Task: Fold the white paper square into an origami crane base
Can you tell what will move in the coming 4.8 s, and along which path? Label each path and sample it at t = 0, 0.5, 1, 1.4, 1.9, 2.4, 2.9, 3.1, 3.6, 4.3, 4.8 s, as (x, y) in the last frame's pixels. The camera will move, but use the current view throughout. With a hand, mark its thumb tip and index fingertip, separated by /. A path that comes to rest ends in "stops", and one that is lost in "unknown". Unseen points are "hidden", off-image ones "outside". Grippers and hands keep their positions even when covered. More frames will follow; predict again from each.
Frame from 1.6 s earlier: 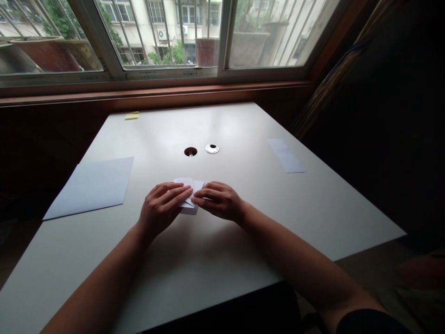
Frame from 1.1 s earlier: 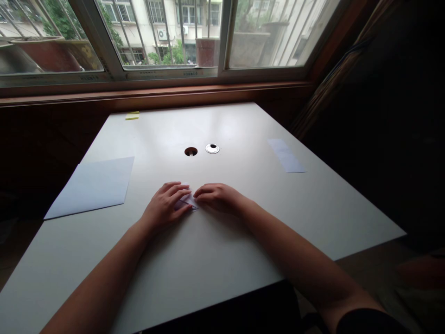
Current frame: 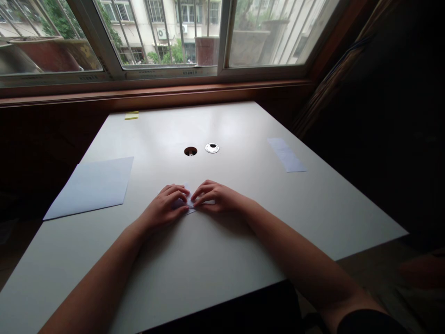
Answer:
folded white origami paper: (188, 202) (188, 202) (186, 203) (188, 201) (190, 199) (188, 198) (188, 198) (186, 198) (184, 196) (177, 197) (178, 197)
left hand: (188, 207)/(188, 204) (186, 204)/(186, 205) (185, 200)/(186, 200) (188, 204)/(191, 195) (189, 206)/(191, 202) (189, 205)/(189, 201) (190, 205)/(190, 202) (190, 205)/(189, 202) (188, 204)/(189, 199) (171, 189)/(172, 182) (170, 189)/(171, 181)

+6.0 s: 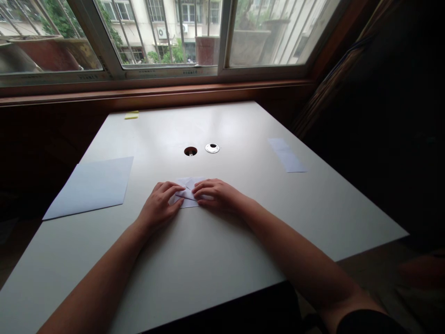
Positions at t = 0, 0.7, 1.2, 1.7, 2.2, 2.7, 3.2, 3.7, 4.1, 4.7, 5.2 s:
folded white origami paper: (187, 193) (188, 194) (189, 195) (191, 199) (189, 203) (192, 198) (190, 202) (190, 201) (187, 196) (192, 200) (192, 198)
left hand: (181, 199)/(185, 191) (182, 198)/(186, 193) (182, 197)/(186, 192) (183, 198)/(186, 196) (187, 201)/(189, 200) (181, 196)/(184, 195) (184, 201)/(188, 198) (182, 201)/(186, 199) (177, 196)/(181, 194) (185, 205)/(189, 197) (187, 205)/(189, 194)
right hand: (200, 202)/(195, 200) (200, 200)/(195, 197) (203, 197)/(194, 195) (199, 197)/(197, 199) (193, 199)/(193, 201) (201, 194)/(201, 198) (196, 199)/(194, 200) (199, 197)/(197, 199) (211, 187)/(208, 190) (203, 200)/(201, 195) (203, 195)/(199, 192)

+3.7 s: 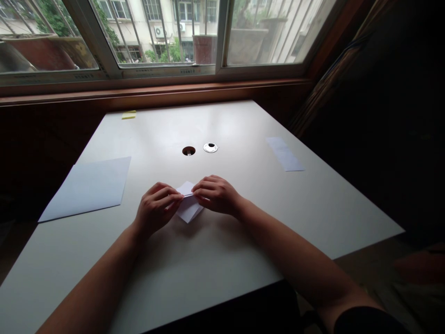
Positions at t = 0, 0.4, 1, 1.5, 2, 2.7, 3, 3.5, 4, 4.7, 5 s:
folded white origami paper: (188, 201) (185, 196) (191, 200) (190, 198) (187, 195) (185, 195) (185, 194) (183, 192) (184, 193) (194, 214) (194, 212)
left hand: (180, 201)/(184, 199) (175, 196)/(180, 194) (183, 205)/(187, 197) (185, 205)/(187, 194) (182, 201)/(187, 190) (180, 201)/(186, 184) (181, 201)/(184, 184) (181, 202)/(177, 178) (174, 194)/(174, 181) (184, 212)/(191, 198) (185, 220)/(192, 200)
right hand: (197, 197)/(195, 199) (210, 187)/(207, 190) (201, 200)/(199, 195) (201, 195)/(198, 192) (200, 192)/(196, 192) (193, 195)/(186, 188) (193, 195)/(188, 191) (199, 199)/(192, 188) (200, 195)/(193, 184) (201, 194)/(196, 194) (202, 194)/(198, 194)

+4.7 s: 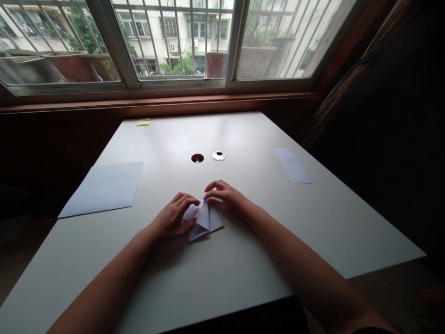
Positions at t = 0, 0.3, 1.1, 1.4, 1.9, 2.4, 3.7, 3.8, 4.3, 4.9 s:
folded white origami paper: (203, 220) (203, 218) (194, 212) (188, 210) (193, 209) stops
left hand: (194, 218)/(201, 205) (195, 225)/(202, 206) (184, 200)/(188, 200) (183, 197)/(185, 197) (189, 206)/(192, 198) (191, 207)/(193, 200) (190, 210)/(192, 202) (190, 210)/(192, 203) (190, 210)/(192, 204) (190, 209)/(197, 203)

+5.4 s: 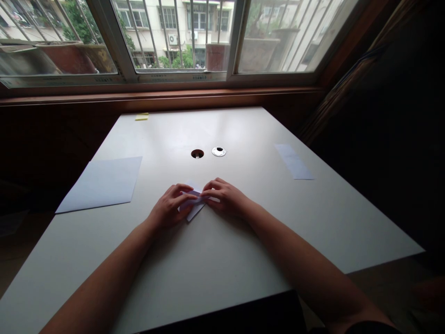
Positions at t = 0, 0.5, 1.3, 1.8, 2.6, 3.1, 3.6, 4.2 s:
left hand: (190, 206)/(199, 199) (191, 206)/(199, 201) (193, 211)/(199, 209) (191, 212)/(198, 211) (192, 212)/(198, 211) (192, 212)/(197, 211) (193, 211)/(197, 211) (190, 202)/(188, 206)

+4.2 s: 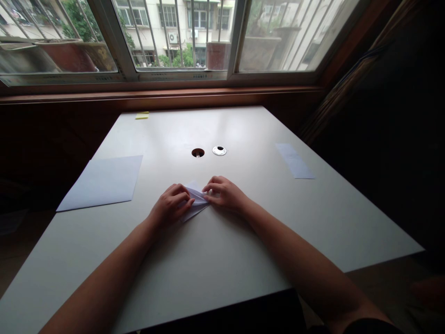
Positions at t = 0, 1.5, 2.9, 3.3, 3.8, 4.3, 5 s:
folded white origami paper: (195, 200) (190, 188) (193, 207) (192, 205) (193, 206) (193, 198) (192, 196)
left hand: (192, 201)/(189, 204) (192, 200)/(198, 195) (195, 203)/(197, 199) (194, 200)/(196, 199) (195, 204)/(196, 201) (194, 201)/(195, 197) (193, 198)/(194, 195)

